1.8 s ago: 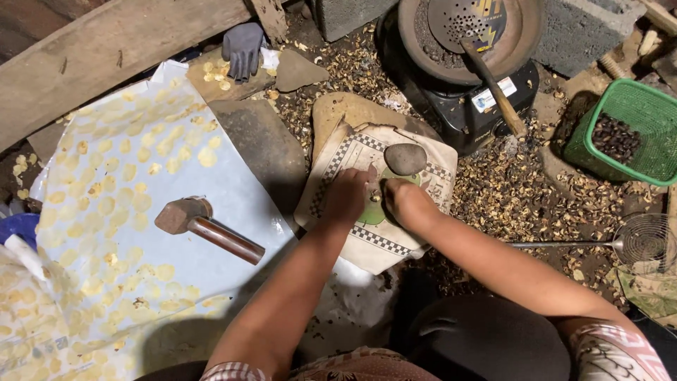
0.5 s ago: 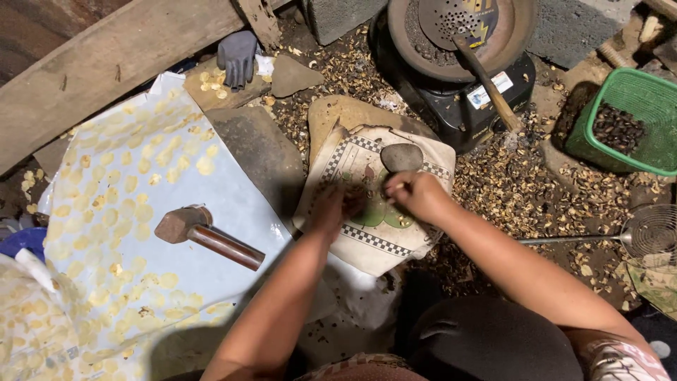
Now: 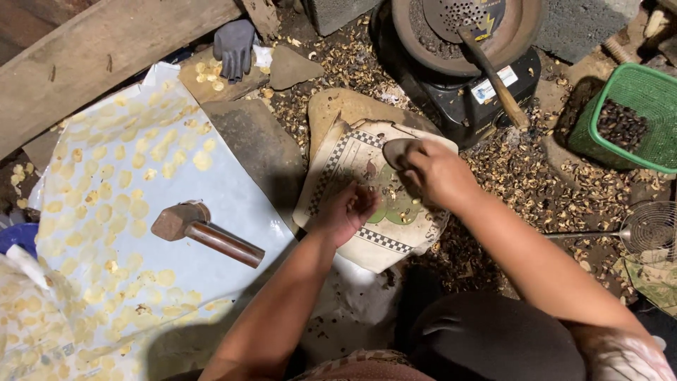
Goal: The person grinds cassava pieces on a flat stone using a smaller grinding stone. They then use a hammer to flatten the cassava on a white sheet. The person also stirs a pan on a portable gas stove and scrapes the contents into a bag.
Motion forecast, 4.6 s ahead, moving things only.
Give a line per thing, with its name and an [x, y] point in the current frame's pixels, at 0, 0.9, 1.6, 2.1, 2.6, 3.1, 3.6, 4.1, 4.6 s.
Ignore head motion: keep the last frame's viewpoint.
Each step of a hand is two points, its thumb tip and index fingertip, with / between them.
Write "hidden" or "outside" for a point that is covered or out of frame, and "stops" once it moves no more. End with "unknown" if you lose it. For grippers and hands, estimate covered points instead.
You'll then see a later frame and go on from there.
square-headed hammer with brown handle: [204, 232] [204, 232] [204, 232] [187, 230] [256, 172] [234, 157] [222, 141] [192, 134] [221, 167]
left hand: [356, 182]/[361, 191] [372, 205]/[384, 205] [220, 164]/[236, 140] [54, 256]/[51, 242] [218, 167]/[219, 157] [199, 180]/[185, 175] [185, 186]/[176, 183] [213, 176]/[204, 173] [180, 191]/[175, 191]
right hand: [408, 173]/[410, 161] [385, 247]/[383, 243] [442, 193]/[438, 175] [193, 266]/[212, 229] [242, 190]/[272, 170] [226, 173]/[252, 163] [208, 163]/[234, 157] [182, 171]/[200, 175] [213, 186]/[242, 175]

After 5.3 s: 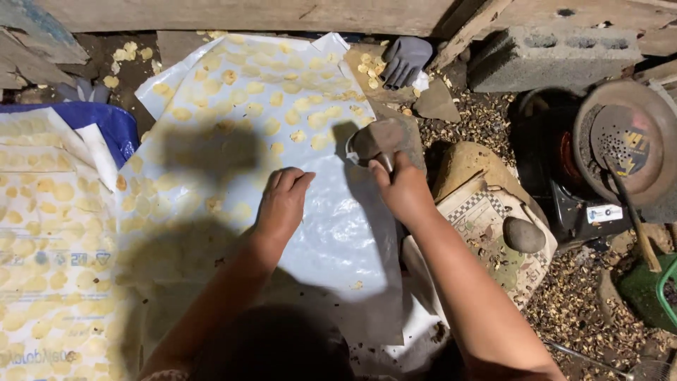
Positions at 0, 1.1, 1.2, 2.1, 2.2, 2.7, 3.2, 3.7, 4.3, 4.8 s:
square-headed hammer with brown handle: [381, 148] [347, 170] [355, 155] [351, 177] [351, 174] [352, 164] [440, 121] [346, 144] [345, 138] [344, 164]
left hand: [311, 183]/[313, 174] [306, 175]/[306, 174] [304, 176]/[305, 174] [304, 177]/[306, 175] [310, 182]/[305, 174] [295, 187]/[296, 180] [331, 161]/[322, 155] [318, 192]/[291, 160] [319, 194]/[290, 160] [318, 209]/[292, 174]
right hand: [373, 166]/[390, 169] [347, 187]/[367, 184] [354, 178]/[374, 181] [344, 192]/[365, 194] [344, 192]/[365, 191] [344, 183]/[367, 181] [402, 147]/[388, 179] [342, 164]/[362, 171] [341, 156]/[360, 162] [340, 182]/[356, 181]

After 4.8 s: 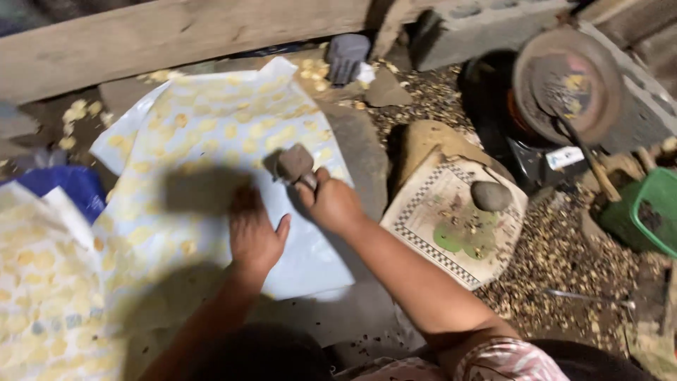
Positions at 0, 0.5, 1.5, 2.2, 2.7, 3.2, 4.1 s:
square-headed hammer with brown handle: [299, 170] [326, 198] stops
perforated metal spatula with wooden handle: [565, 123] [565, 123] [563, 129] [572, 129] [615, 107] [594, 128] [555, 126]
left hand: [290, 218]/[256, 191] [251, 268]/[259, 260] [385, 316]/[391, 271] [378, 320]/[385, 275] [381, 320]/[388, 274] [383, 324]/[391, 276] [382, 326]/[388, 280]
right hand: [301, 188]/[318, 183] [531, 174]/[531, 174] [601, 174]/[593, 167] [600, 175]/[594, 169] [631, 190]/[641, 166] [614, 200]/[627, 193] [591, 179]/[595, 179]

